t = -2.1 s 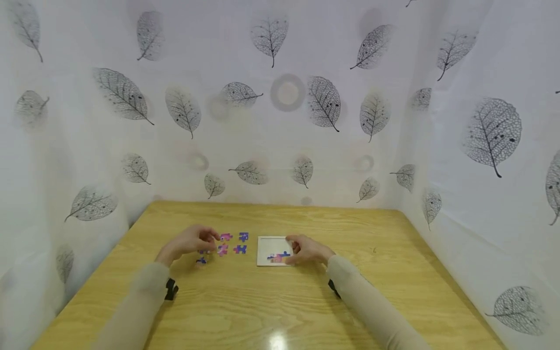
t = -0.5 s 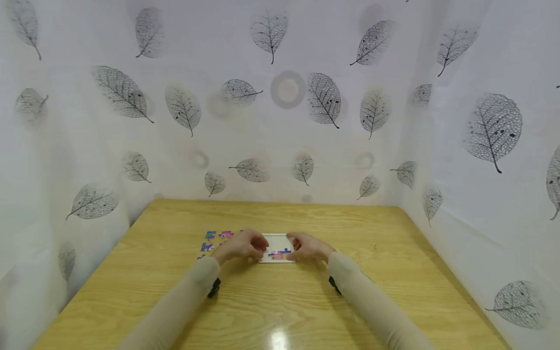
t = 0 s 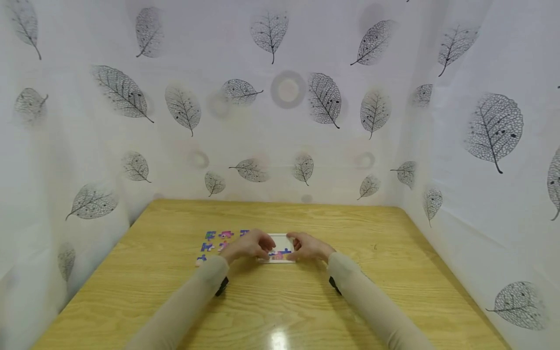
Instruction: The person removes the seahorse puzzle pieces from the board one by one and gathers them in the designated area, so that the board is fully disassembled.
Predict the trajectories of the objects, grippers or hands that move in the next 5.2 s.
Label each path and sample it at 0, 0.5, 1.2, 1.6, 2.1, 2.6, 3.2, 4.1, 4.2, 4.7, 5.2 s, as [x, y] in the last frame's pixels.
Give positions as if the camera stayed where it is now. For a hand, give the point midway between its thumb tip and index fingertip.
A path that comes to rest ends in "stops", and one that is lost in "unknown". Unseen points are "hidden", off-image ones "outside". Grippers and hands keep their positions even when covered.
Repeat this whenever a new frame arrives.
pink puzzle piece: [277, 256] [277, 256] [277, 254] [274, 250] [264, 244] [248, 243] [230, 245] [221, 259] stops
left hand: [271, 254] [274, 257] [276, 255] [275, 249] [267, 242] [249, 243] [230, 243] [218, 258] stops

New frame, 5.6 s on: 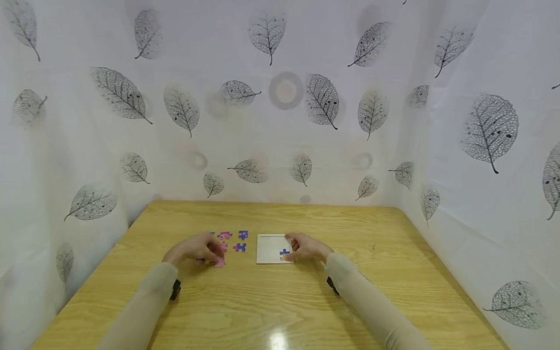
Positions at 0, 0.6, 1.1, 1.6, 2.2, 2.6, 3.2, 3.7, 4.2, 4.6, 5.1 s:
blue and green puzzle piece: [284, 254] [284, 254] [284, 254] [284, 254] [284, 254] [284, 254] [285, 252] [284, 252] [281, 248] [274, 248] [264, 246]
left hand: [220, 259] [232, 246] [253, 246] [268, 249] [279, 255] [283, 256] [285, 256] [284, 254] [283, 249] [275, 248] [264, 247]

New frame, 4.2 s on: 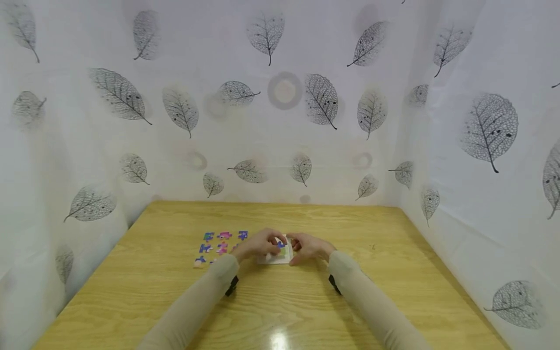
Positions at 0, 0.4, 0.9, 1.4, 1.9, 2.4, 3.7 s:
blue and green puzzle piece: [281, 248] [273, 248] [263, 246] [249, 248] [243, 249] [239, 258] [237, 261]
left hand: [283, 249] [274, 248] [264, 247] [250, 248] [243, 248] [238, 256] [238, 263]

